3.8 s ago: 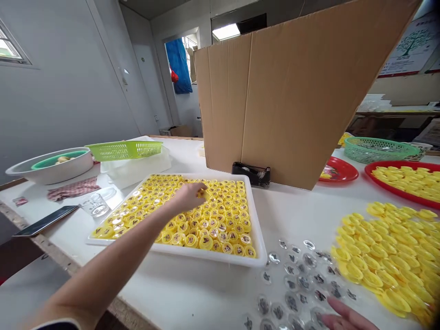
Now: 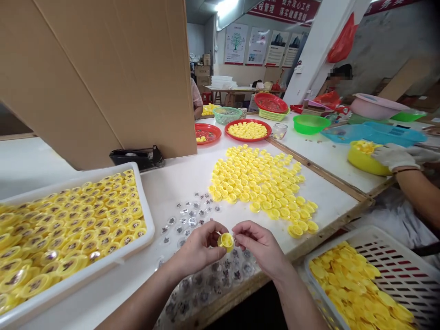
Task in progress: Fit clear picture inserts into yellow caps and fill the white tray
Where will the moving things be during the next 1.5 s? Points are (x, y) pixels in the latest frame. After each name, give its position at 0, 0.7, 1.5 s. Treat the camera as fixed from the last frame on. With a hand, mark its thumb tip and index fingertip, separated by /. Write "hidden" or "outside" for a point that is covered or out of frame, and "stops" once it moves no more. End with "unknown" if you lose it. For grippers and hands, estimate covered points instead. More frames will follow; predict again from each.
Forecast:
yellow cap: (226, 241) (203, 239) (204, 244)
clear picture insert: (233, 237) (207, 238) (208, 242)
left hand: (227, 250)/(229, 236) (208, 249)/(206, 237) (201, 246)/(206, 236)
right hand: (236, 236)/(234, 234) (208, 243)/(205, 237) (210, 249)/(203, 237)

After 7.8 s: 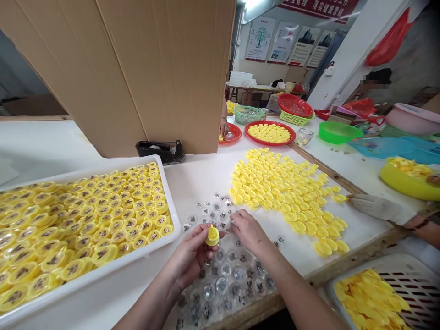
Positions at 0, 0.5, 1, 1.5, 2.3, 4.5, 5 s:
yellow cap: (212, 237) (216, 237) (217, 240) (218, 243) (220, 243) (56, 196) hidden
clear picture insert: hidden (228, 234) (219, 239) (221, 242) (223, 245) hidden hidden
left hand: (211, 229)/(213, 228) (213, 231)/(218, 226) (217, 235)/(220, 230) (220, 236)/(221, 234) (221, 240)/(222, 233) (69, 191)/(61, 193) (66, 198)/(63, 199)
right hand: (234, 227)/(230, 223) (232, 229)/(227, 227) (224, 239)/(217, 232) (227, 243)/(221, 237) (226, 251)/(218, 238) unknown

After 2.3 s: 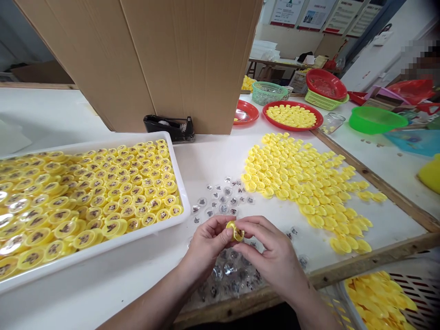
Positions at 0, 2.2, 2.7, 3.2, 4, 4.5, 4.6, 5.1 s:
yellow cap: (234, 232) (63, 167) hidden hidden hidden hidden hidden hidden
yellow cap: hidden hidden hidden hidden (219, 221) (219, 222) (222, 225) (228, 233)
clear picture insert: hidden hidden hidden hidden hidden (234, 223) (234, 225) (230, 232)
left hand: (236, 229)/(236, 221) (75, 163)/(68, 164) (73, 170)/(71, 171) (155, 206)/(160, 188) (216, 218)/(218, 212) (219, 217)/(218, 212) (222, 220)/(222, 214) (229, 227)/(232, 222)

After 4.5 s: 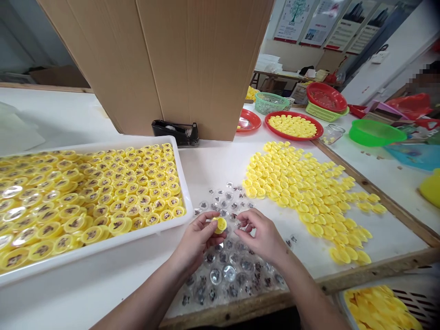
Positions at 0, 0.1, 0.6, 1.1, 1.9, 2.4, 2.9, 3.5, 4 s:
yellow cap: (220, 225) (224, 227) (229, 235) (230, 235) (229, 236) (228, 234) stops
clear picture insert: (235, 226) (235, 228) (231, 234) (233, 234) (232, 235) (232, 235) (232, 234) (231, 232) (226, 233)
left hand: (221, 220)/(219, 216) (224, 222)/(223, 217) (231, 230)/(233, 225) (231, 232)/(232, 228) (232, 233)/(231, 226) (232, 232)/(231, 224) (231, 232)/(230, 225) (231, 235)/(231, 225) (233, 238)/(230, 223)
right hand: (240, 230)/(237, 221) (239, 233)/(237, 223) (237, 240)/(225, 227) (235, 243)/(230, 231) (233, 241)/(230, 232) (237, 240)/(227, 231) (235, 239)/(228, 229) (236, 239)/(230, 228) (235, 240)/(228, 233)

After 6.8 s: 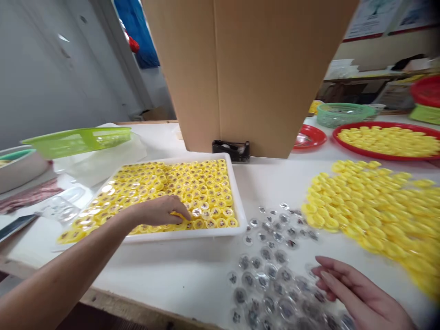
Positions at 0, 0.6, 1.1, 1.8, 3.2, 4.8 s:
yellow cap: hidden hidden (310, 206) (321, 259) (304, 276) (303, 274)
clear picture insert: hidden hidden (342, 274) (347, 264) (312, 281) (311, 284)
left hand: (180, 220)/(190, 223) (293, 281)/(299, 285) (315, 211)/(311, 201) (327, 272)/(321, 260) (308, 293)/(306, 263) (315, 286)/(306, 265)
right hand: (321, 275)/(318, 261) (292, 248)/(290, 244) (339, 272)/(330, 257) (354, 272)/(342, 260) (318, 290)/(307, 268) (319, 292)/(310, 271)

